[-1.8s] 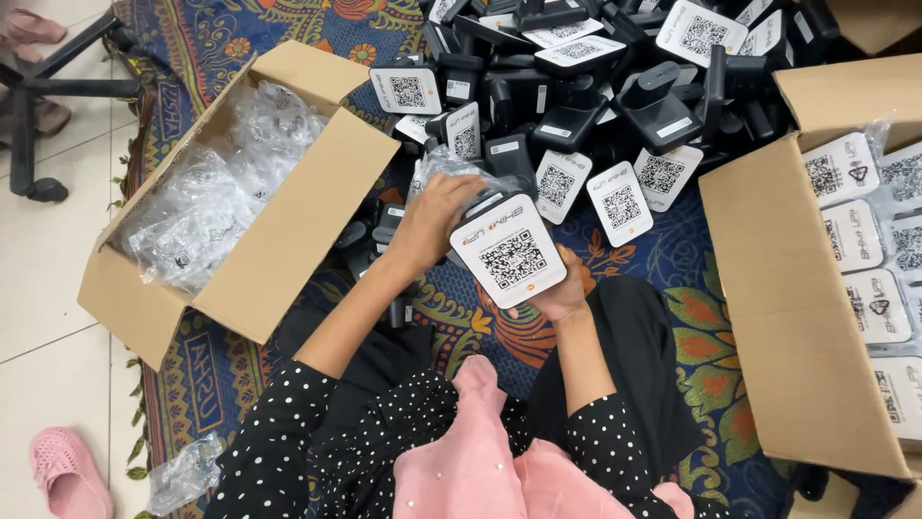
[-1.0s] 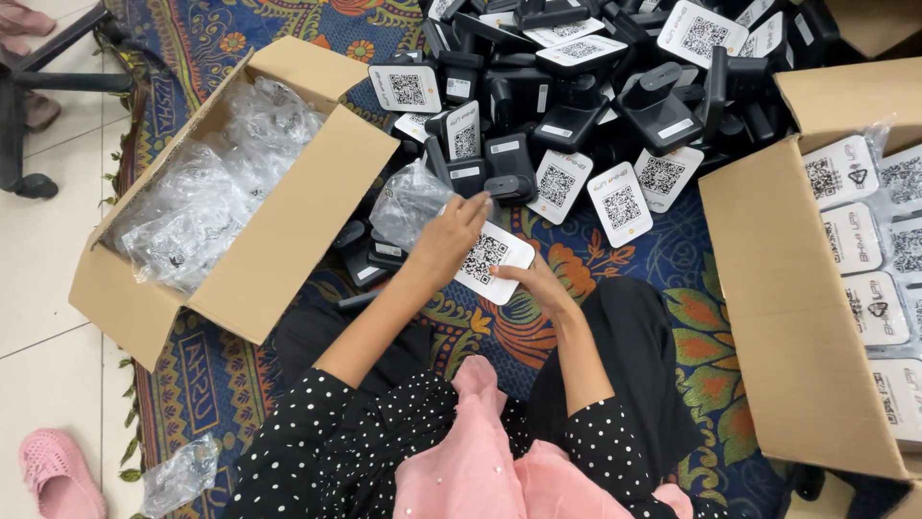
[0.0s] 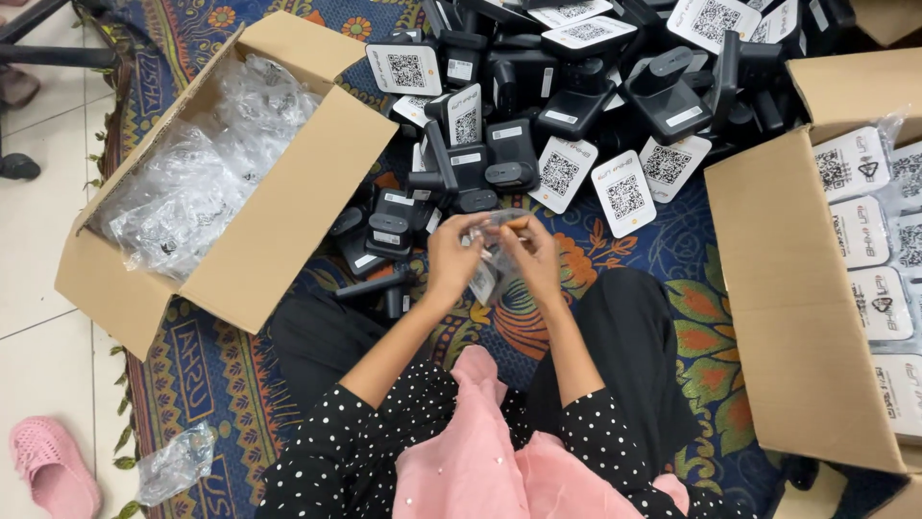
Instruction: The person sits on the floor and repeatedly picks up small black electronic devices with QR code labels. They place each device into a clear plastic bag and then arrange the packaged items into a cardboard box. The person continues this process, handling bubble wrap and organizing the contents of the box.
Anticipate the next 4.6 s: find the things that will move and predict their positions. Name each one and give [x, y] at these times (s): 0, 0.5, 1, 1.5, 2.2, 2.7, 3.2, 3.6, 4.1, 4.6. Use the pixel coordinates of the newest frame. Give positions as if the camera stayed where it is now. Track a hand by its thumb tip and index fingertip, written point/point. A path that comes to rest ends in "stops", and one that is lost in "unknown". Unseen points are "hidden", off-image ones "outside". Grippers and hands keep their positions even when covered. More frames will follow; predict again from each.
black device with white QR code label: [487, 271] [488, 268] [494, 274] [498, 273] [752, 165] outside outside outside outside outside
clear plastic bag: [491, 252] [488, 246] [495, 256] [498, 269] [756, 163] outside outside outside outside outside
left hand: [480, 238]/[483, 214] [477, 246]/[473, 230] [487, 276]/[507, 231] [497, 278]/[499, 245] [690, 182]/[692, 181] [909, 163]/outside [921, 166]/outside [848, 176]/[900, 133] [870, 158]/[919, 112] [779, 167]/[829, 142]
right hand: [502, 231]/[499, 226] [523, 221]/[506, 218] [512, 245]/[514, 242] [523, 248]/[523, 243] [732, 198]/[762, 180] outside outside outside outside [914, 179]/outside

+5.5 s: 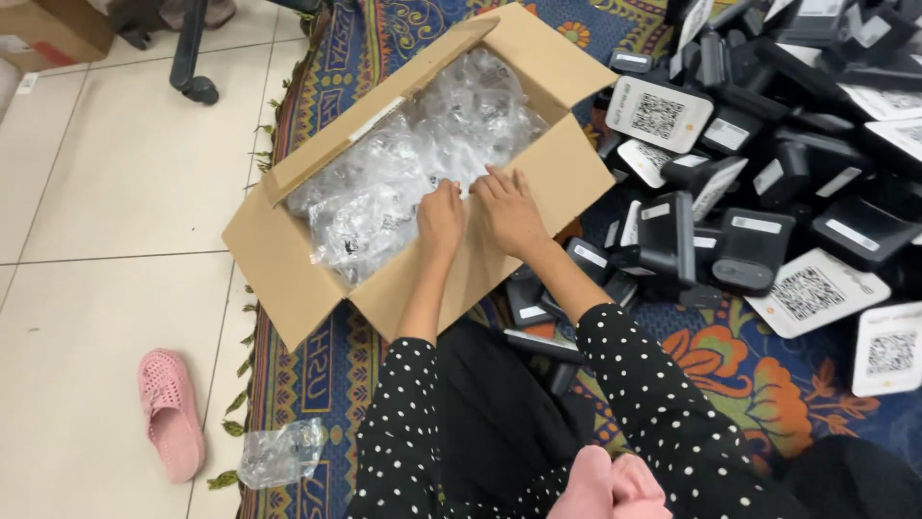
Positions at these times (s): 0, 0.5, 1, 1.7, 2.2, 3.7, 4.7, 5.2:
clear plastic bag: hidden hidden [399, 167] [686, 337] [675, 368] [756, 386] [688, 323] [646, 301]
left hand: [460, 184]/[457, 192] [415, 172]/[392, 167] [428, 168]/[427, 171] [676, 331]/[658, 347] [684, 330]/[642, 333] [709, 300]/[681, 295] [623, 247]/[604, 254] [703, 376]/[704, 311]
right hand: [485, 210]/[476, 190] [482, 207]/[461, 174] [665, 353]/[671, 323] [771, 335]/[727, 319] [753, 334]/[705, 334] [727, 394]/[735, 351] [857, 401]/[768, 312] [788, 334]/[718, 289]

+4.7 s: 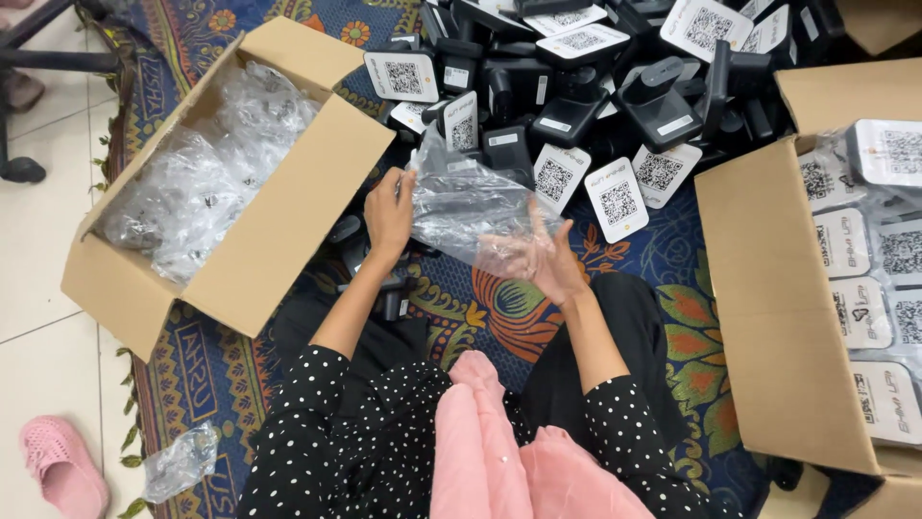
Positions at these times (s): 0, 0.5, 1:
clear plastic bag: [475, 213] [433, 204] [326, 174]
left hand: [413, 171]/[408, 184] [481, 243]/[461, 194] [277, 191]/[288, 186]
right hand: [576, 223]/[529, 189] [523, 192]/[495, 183] [398, 262]/[415, 238]

